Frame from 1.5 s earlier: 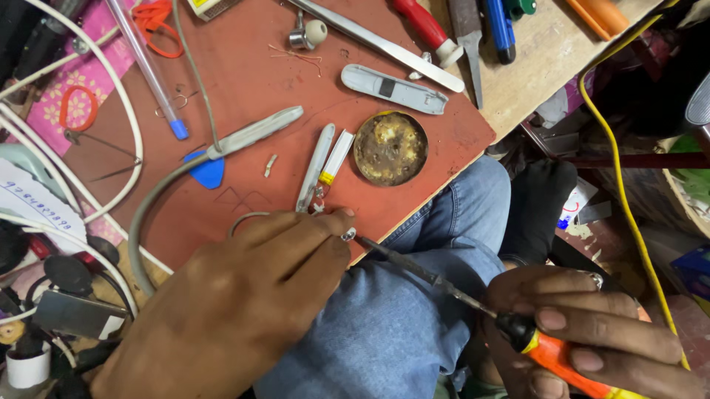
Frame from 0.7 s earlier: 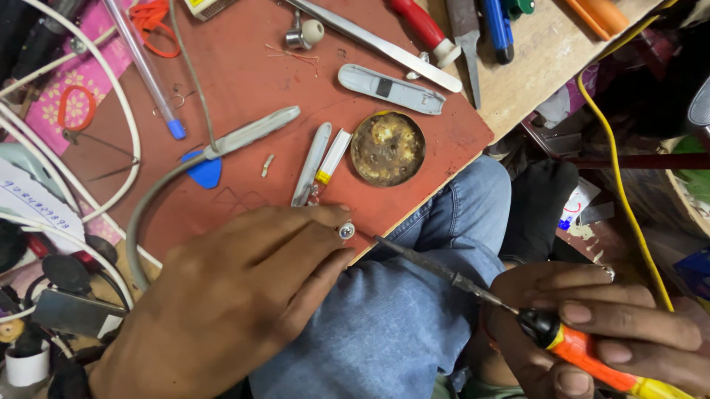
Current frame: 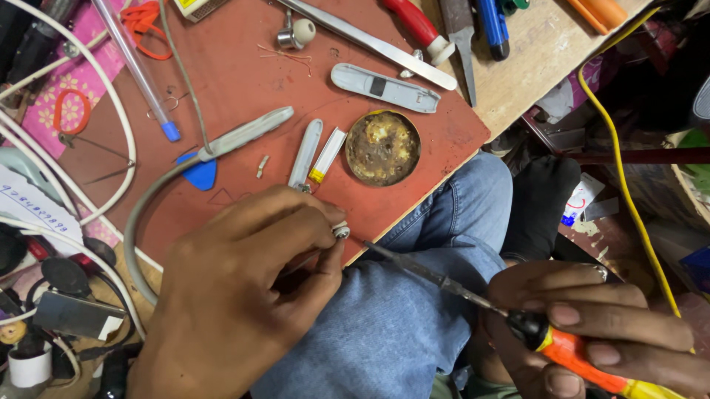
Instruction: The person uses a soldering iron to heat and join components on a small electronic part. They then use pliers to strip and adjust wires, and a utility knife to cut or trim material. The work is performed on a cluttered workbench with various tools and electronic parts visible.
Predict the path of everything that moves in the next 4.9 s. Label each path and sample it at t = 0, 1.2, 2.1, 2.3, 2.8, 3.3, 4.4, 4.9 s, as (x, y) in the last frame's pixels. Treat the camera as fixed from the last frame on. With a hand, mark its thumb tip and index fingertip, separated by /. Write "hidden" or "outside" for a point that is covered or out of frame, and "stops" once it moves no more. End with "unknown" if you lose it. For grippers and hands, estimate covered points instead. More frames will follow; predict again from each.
orange and yellow soldering iron: (546, 338) (543, 332) (626, 306) (599, 288) (448, 206) (448, 206) (443, 230) (571, 290)
small earbud with exposed driver: (341, 231) (347, 228) (342, 230) (346, 229) (345, 224) (347, 223) (357, 226) (358, 224)
left hand: (337, 252)/(328, 232) (343, 249)/(334, 233) (331, 257)/(331, 225) (332, 254)/(330, 227) (338, 260)/(333, 236) (351, 256)/(347, 228) (354, 251)/(346, 227) (353, 245)/(345, 228)
right hand: (550, 366)/(570, 328) (558, 368)/(580, 321) (618, 284)/(609, 266) (618, 333)/(600, 247) (404, 260)/(414, 219) (393, 254)/(401, 260) (415, 281)/(406, 226) (552, 338)/(582, 310)

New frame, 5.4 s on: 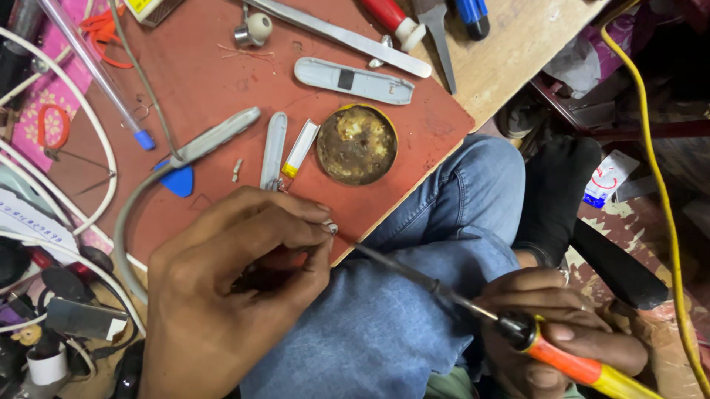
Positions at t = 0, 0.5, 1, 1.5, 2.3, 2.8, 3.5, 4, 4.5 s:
orange and yellow soldering iron: (532, 338) (517, 328) (515, 325) (520, 328) (546, 329) (541, 318) (619, 257) hidden hidden
small earbud with exposed driver: (331, 227) (328, 227) (327, 227) (327, 228) (327, 228) (328, 230) (337, 242) (306, 281) (85, 361)
grey earphone neckband with wires: (128, 206) (128, 206) (128, 206) (128, 206) (128, 206) (128, 206) (128, 206) (128, 206) (229, 292)
left hand: (327, 249)/(318, 232) (325, 250)/(309, 232) (325, 249)/(309, 231) (327, 248)/(308, 230) (324, 248)/(308, 234) (314, 257)/(308, 234) (313, 259)/(318, 232) (287, 311)/(278, 263) (100, 385)/outside
right hand: (543, 325)/(511, 313) (520, 327)/(494, 292) (536, 318)/(495, 300) (547, 320)/(504, 300) (578, 296)/(592, 315) (603, 332)/(565, 313) (673, 315)/(668, 260) unknown

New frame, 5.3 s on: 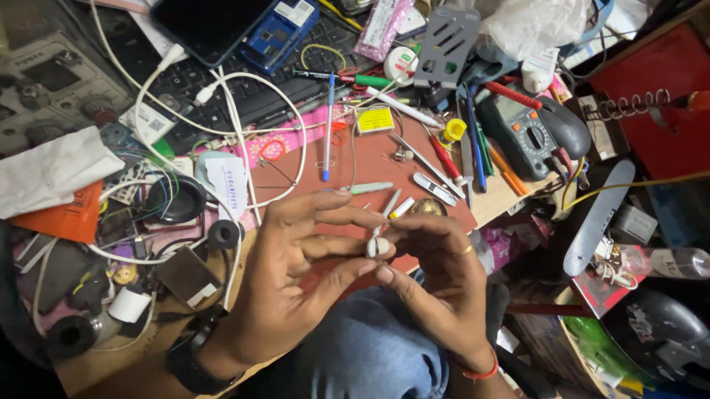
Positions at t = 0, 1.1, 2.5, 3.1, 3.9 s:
small earbud with exposed driver: (378, 246) hidden (528, 246) (543, 268) (464, 262)
silver earbud with grey tip: (402, 155) hidden hidden (419, 250) (380, 277)
grey earphone neckband with wires: hidden (266, 290) (251, 266) (307, 288) (257, 270)
left hand: (363, 265)/(341, 197) (419, 205)/(440, 178) (423, 161)/(434, 156) (399, 248)/(404, 230) (370, 297)/(380, 286)
right hand: (380, 271)/(401, 219) (421, 252)/(417, 237) (446, 240)/(443, 227) (446, 253)/(449, 242) (416, 303)/(397, 273)

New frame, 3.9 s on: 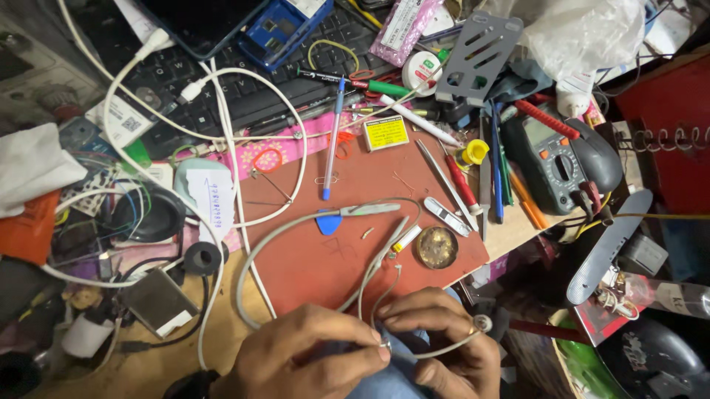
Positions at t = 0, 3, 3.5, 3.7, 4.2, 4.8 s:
small earbud with exposed driver: (481, 324) hidden hidden hidden hidden (532, 232)
grey earphone neckband with wires: (241, 294) (250, 243) (252, 236) (254, 232) (292, 209) (269, 261)
left hand: (369, 358)/(383, 356) (322, 278)/(322, 279) (324, 273)/(318, 268) (344, 257)/(318, 244) (327, 250)/(311, 196) (364, 246)/(369, 224)

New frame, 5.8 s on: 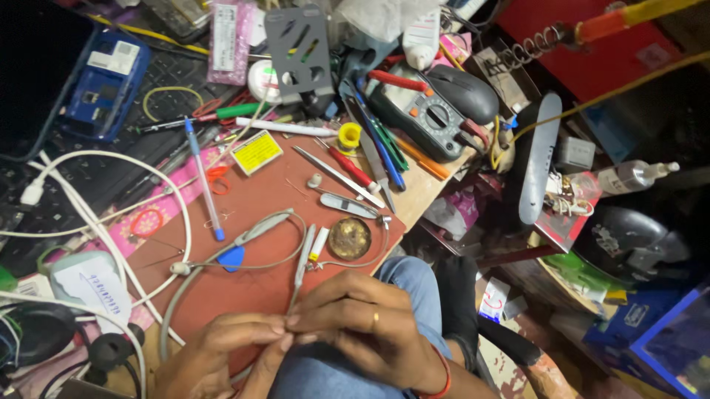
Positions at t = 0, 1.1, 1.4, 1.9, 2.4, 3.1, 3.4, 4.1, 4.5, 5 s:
grey earphone neckband with wires: (165, 332) (145, 359) (147, 356) (149, 354) (146, 361) (142, 372) (144, 371) (145, 371) (145, 365) (147, 375)
left hand: (283, 329)/(273, 321) (281, 331)/(249, 317) (286, 333)/(258, 321) (295, 338)/(280, 324) (282, 337)/(258, 335) (284, 335)/(262, 326) (290, 336)/(262, 326) (289, 329)/(291, 321) (282, 348)/(288, 340) (278, 353)/(274, 334)
right hand: (308, 333)/(303, 319) (316, 312)/(309, 312) (308, 313)/(309, 309) (302, 328)/(307, 318) (320, 319)/(307, 318) (310, 312)/(314, 301) (310, 313)/(315, 302) (339, 313)/(339, 310) (270, 297)/(276, 287) (371, 141)/(373, 119)

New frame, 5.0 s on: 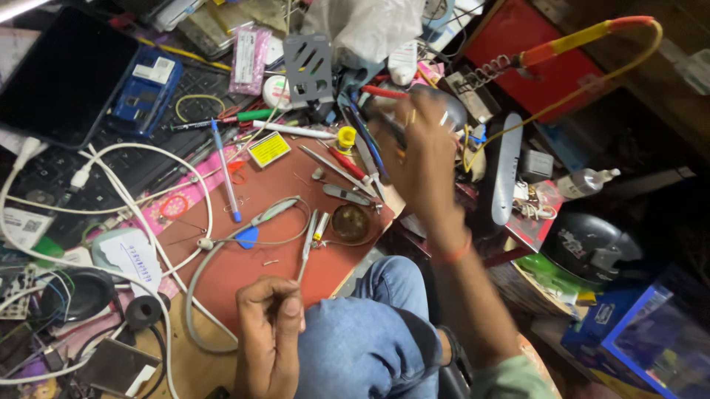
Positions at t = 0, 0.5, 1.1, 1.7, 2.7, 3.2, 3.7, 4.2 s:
grey earphone neckband with wires: (189, 316) (182, 323) (183, 323) (256, 332) (170, 320) (255, 328) (256, 323) (253, 321)
red-handled cutting pliers: (383, 92) (392, 75) (438, 149) (377, 241) (369, 250) (343, 294) (337, 294) (337, 284)
left hand: (295, 303)/(292, 288) (302, 303)/(290, 282) (280, 288)/(277, 270) (269, 273)/(247, 251) (267, 274)/(244, 256) (262, 278)/(232, 257) (261, 288)/(230, 264) (255, 279)/(228, 260)
right hand: (370, 128)/(372, 110) (400, 81)/(401, 72) (485, 155)/(458, 146) (427, 278)/(392, 238) (385, 303)/(342, 238) (331, 327)/(309, 281) (329, 327)/(304, 305) (338, 316)/(303, 291)

